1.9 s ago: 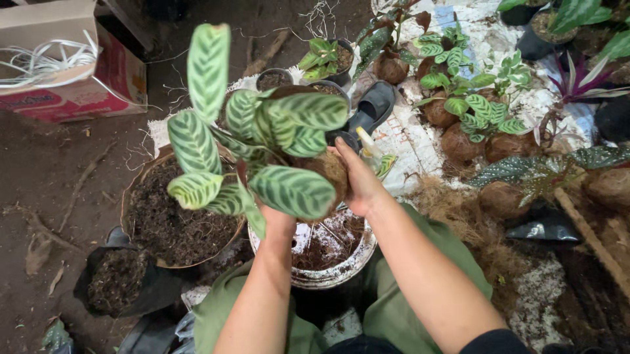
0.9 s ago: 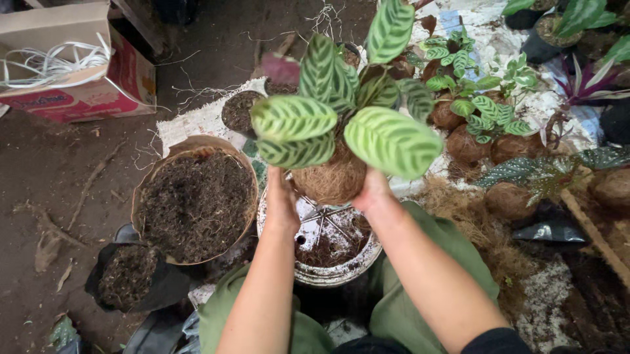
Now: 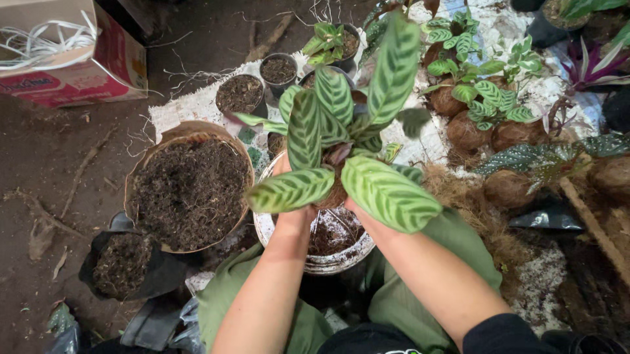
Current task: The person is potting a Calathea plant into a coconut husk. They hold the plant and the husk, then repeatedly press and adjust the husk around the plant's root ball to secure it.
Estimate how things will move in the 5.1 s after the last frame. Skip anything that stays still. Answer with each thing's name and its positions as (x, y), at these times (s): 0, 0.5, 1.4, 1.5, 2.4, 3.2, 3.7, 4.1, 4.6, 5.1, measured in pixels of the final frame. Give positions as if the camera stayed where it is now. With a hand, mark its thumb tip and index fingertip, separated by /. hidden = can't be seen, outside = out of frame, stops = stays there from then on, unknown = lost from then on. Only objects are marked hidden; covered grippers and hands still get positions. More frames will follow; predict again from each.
striped Calathea plant in a coconut husk ball: (331, 172) (333, 170) (320, 153) (318, 150) (325, 163) (304, 184) (306, 195) (312, 201) (306, 189) (294, 181)
left hand: (290, 150)/(301, 140) (282, 151)/(310, 143) (263, 154)/(299, 139) (264, 155)/(297, 139) (326, 185)/(303, 156) (329, 231)/(289, 190) (328, 241)/(294, 197) (329, 244)/(299, 202) (323, 227)/(270, 190) (312, 224)/(267, 191)
right hand: (353, 146)/(342, 135) (354, 132)/(332, 134) (304, 193)/(336, 128) (306, 191)/(337, 127) (320, 164)/(315, 158) (290, 204)/(295, 181) (293, 215)/(299, 193) (300, 226)/(299, 208) (295, 196)/(295, 174) (312, 171)/(311, 164)

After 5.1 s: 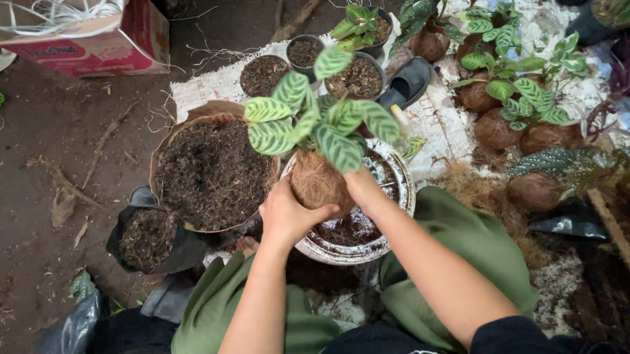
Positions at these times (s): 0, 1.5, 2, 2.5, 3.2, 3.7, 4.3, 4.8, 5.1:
striped Calathea plant in a coconut husk ball: (319, 165) (327, 162) (320, 174) (316, 178) (331, 186) (325, 164) (329, 168) (346, 172) (345, 164)
left hand: (336, 211)/(291, 173) (340, 203)/(300, 163) (287, 173)/(281, 162) (289, 179)/(280, 162) (298, 176)/(299, 168) (303, 167)/(306, 162) (308, 172)/(312, 170) (318, 170)/(323, 163) (314, 174)/(326, 166)
right hand: (338, 157)/(335, 149) (316, 178)/(324, 154) (301, 191)/(309, 172) (298, 198)/(308, 171) (318, 190)/(316, 163) (326, 191)/(343, 159) (329, 193)/(347, 159) (349, 186)/(368, 149) (333, 191)/(357, 159)

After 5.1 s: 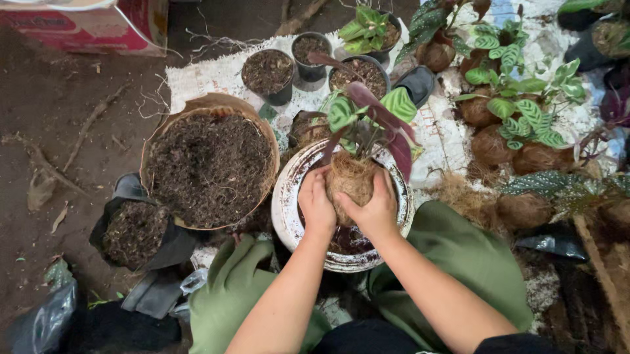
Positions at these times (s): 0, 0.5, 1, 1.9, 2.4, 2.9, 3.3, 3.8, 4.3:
striped Calathea plant in a coconut husk ball: (350, 169) (349, 176) (339, 168) (338, 166) (358, 179) (346, 180) (354, 182) (350, 178) (348, 171)
left hand: (319, 177)/(330, 169) (309, 178)/(326, 172) (306, 166)/(306, 163) (317, 169)/(316, 165) (346, 172)/(349, 160) (325, 168)/(339, 165) (332, 167)/(341, 160) (335, 162)/(334, 152) (339, 160)/(331, 150)
right hand: (338, 196)/(364, 165) (340, 199)/(361, 167) (346, 174)/(346, 152) (334, 184)/(356, 150) (404, 143)/(380, 140) (381, 172)/(381, 154) (394, 153)/(380, 148) (365, 188)/(374, 161) (379, 164)/(371, 148)

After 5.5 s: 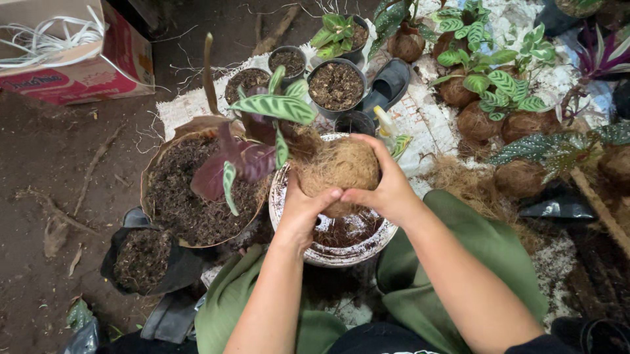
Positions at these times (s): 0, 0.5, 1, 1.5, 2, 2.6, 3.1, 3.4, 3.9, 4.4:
striped Calathea plant in a coconut husk ball: (327, 163) (335, 169) (345, 179) (341, 172) (340, 181) (346, 173) (344, 180) (347, 157) (345, 159) (339, 164)
left hand: (339, 191)/(312, 155) (311, 176)/(314, 157) (317, 179)/(322, 166) (305, 170)/(324, 162) (306, 179)/(320, 168) (303, 173)/(308, 160) (300, 173)/(308, 162) (334, 176)/(304, 158) (319, 174)/(314, 155) (319, 173)/(308, 160)
right hand: (341, 197)/(351, 136) (356, 213)/(361, 142) (349, 225)/(354, 158) (336, 211)/(364, 158) (344, 200)/(353, 156) (350, 190)/(356, 153) (337, 193)/(343, 165) (350, 165)/(353, 150) (367, 179)/(367, 141) (346, 188)/(346, 153)

